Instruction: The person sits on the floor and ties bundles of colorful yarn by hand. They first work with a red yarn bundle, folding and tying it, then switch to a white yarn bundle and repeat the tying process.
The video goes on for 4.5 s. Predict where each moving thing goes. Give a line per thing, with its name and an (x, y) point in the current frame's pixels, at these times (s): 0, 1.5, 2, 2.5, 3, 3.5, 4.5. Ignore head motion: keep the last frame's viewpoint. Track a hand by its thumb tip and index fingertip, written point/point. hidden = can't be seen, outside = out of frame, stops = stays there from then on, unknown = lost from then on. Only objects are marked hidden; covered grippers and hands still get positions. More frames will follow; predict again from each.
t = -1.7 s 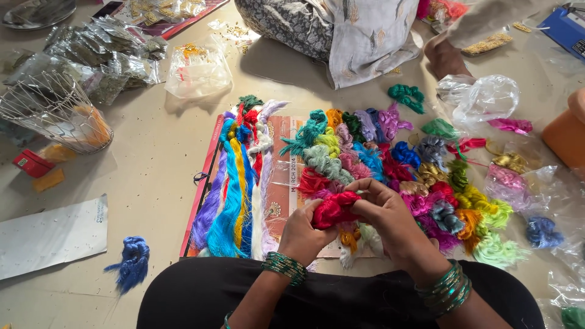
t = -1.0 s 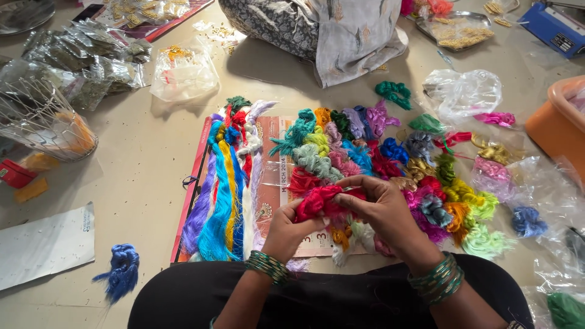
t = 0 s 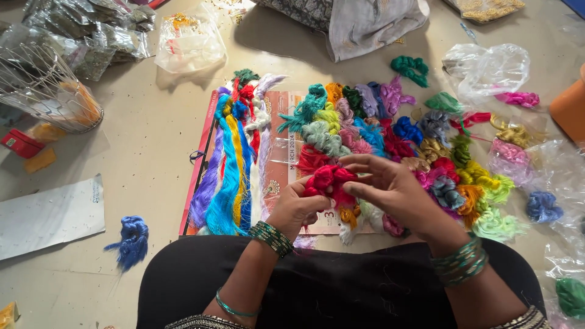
red yarn bundle: (331, 183) (330, 179) (325, 182) (322, 184) (317, 184) (334, 187) (358, 158)
left hand: (329, 202)/(329, 189) (326, 193)/(325, 192) (324, 187)/(328, 178) (322, 196)/(320, 197) (318, 192)/(315, 175) (332, 193)/(327, 165) (297, 176)/(303, 176)
right hand: (352, 181)/(341, 163) (366, 163)/(352, 158) (344, 191)/(340, 189) (329, 198)/(329, 161) (332, 195)/(326, 169) (350, 172)/(333, 165) (417, 136)/(411, 125)

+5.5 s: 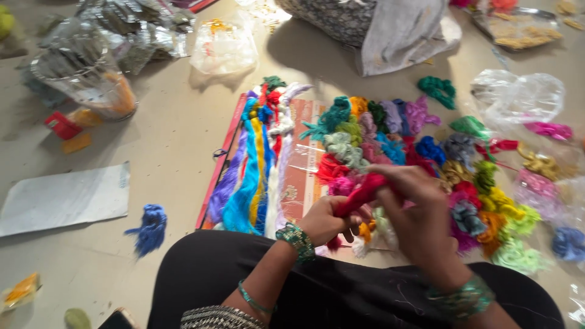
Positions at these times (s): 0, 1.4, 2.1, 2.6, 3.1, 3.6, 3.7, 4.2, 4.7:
red yarn bundle: (360, 196) (386, 176) (373, 189) (387, 170) (329, 232) (354, 217) (354, 216) (351, 210) (358, 220)
left hand: (361, 222)/(367, 212) (348, 224)/(348, 219) (352, 236)/(340, 173) (327, 192)/(332, 200) (311, 184)/(321, 197) (340, 204)/(358, 235) (339, 202)/(358, 233) (339, 195)/(357, 216) (364, 233)/(367, 235)
right hand: (379, 192)/(370, 170) (441, 162)/(424, 147) (395, 188)/(376, 173) (454, 155)/(442, 148) (339, 245)/(326, 233) (369, 203)/(357, 189) (369, 206)/(355, 192) (377, 191)/(346, 186) (361, 242)/(346, 209)

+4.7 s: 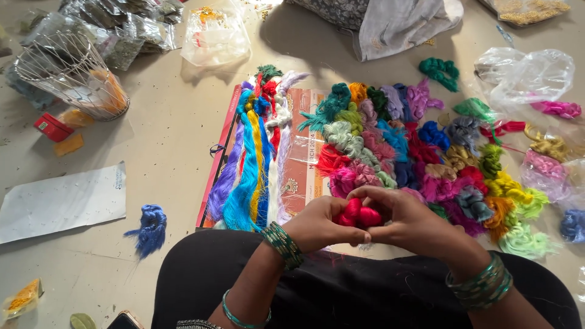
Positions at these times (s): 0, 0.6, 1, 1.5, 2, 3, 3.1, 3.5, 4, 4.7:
red yarn bundle: (358, 216) (355, 198) (355, 194) (350, 190) (358, 190) (359, 198) (356, 200) (362, 196) (350, 191) (355, 188)
left hand: (366, 229)/(368, 230) (360, 213)/(363, 191) (359, 213)/(364, 185) (353, 199)/(348, 186) (351, 195)/(355, 186) (350, 197)/(352, 196) (348, 197)/(348, 198) (354, 198)/(355, 198) (348, 193)/(353, 187) (337, 186)/(343, 184)
right hand: (362, 238)/(346, 204) (363, 211)/(353, 186) (365, 202)/(350, 182) (369, 196)/(359, 180) (374, 188)/(360, 181) (372, 192)/(355, 189) (371, 191)/(354, 189) (368, 194)/(354, 190) (363, 193)/(354, 182) (379, 182)/(375, 182)

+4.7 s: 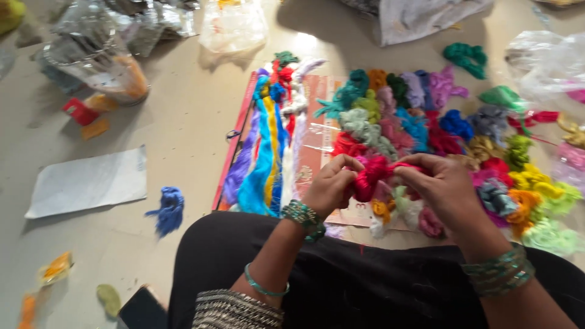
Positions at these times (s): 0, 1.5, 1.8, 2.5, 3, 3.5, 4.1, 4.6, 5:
red yarn bundle: (372, 175) (389, 182) (393, 182) (397, 181) (447, 171) outside (582, 226) stops
left hand: (354, 172)/(360, 170) (370, 188)/(377, 178) (369, 186)/(367, 178) (373, 192)/(368, 186) (367, 192)/(372, 192) (351, 185)/(354, 187) (351, 183)/(351, 182) (355, 172)/(354, 171) (333, 165)/(333, 166)
right hand: (398, 170)/(393, 170) (371, 199)/(365, 170) (378, 193)/(379, 175) (377, 192)/(380, 179) (440, 174)/(449, 156) outside outside (415, 187)/(416, 182) (411, 207)/(412, 200)

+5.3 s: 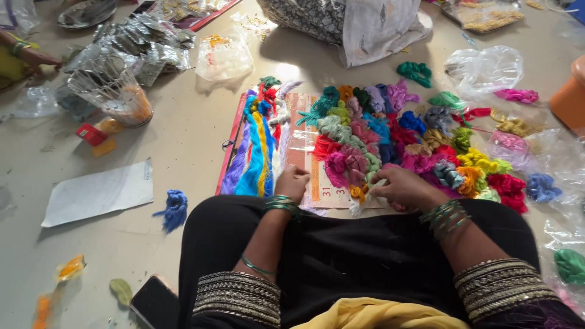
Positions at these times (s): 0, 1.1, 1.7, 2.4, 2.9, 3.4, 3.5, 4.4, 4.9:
white yarn bundle: (276, 154) (276, 154) (276, 154) (276, 154) (276, 154) (268, 117) (262, 121) (328, 125) (347, 106)
left hand: (310, 175)/(307, 174) (340, 224)/(332, 213) (340, 228)/(333, 223) (288, 154)/(287, 152) (275, 138)/(264, 112) (262, 119)/(262, 117) (261, 104)/(259, 104) (325, 141)/(324, 135) (328, 153)/(327, 152)
right hand: (373, 192)/(373, 186) (344, 211)/(340, 198) (352, 219)/(346, 202) (334, 185)/(325, 168) (325, 193)/(315, 176) (328, 188)/(319, 175) (329, 184)/(321, 173) (331, 121)/(325, 124) (364, 77)/(359, 77)

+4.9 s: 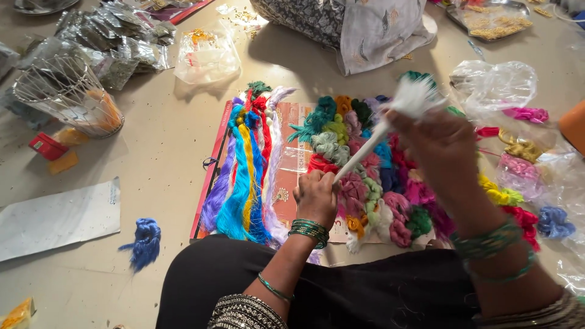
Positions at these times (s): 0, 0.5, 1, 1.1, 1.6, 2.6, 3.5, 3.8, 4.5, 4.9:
white yarn bundle: (366, 146) (393, 128) (389, 204) (379, 212) (287, 247) (168, 279) (271, 227) (296, 209) (300, 215) (301, 202)
left hand: (335, 187)/(334, 186) (331, 203)/(333, 200) (329, 199)/(329, 189) (326, 191)/(328, 184) (301, 156)/(310, 150) (301, 151)/(309, 141) (345, 175)/(346, 170) (347, 191)/(346, 175) (357, 195)/(353, 175) (362, 194)/(345, 170)
right hand: (394, 120)/(387, 118) (485, 6)/(470, 11) (403, 118)/(411, 120) (394, 127)/(406, 126) (357, 125)/(365, 115) (318, 111)/(330, 98) (332, 121)/(345, 106) (343, 120)/(354, 108) (367, 105)/(382, 100) (368, 106)/(387, 104)

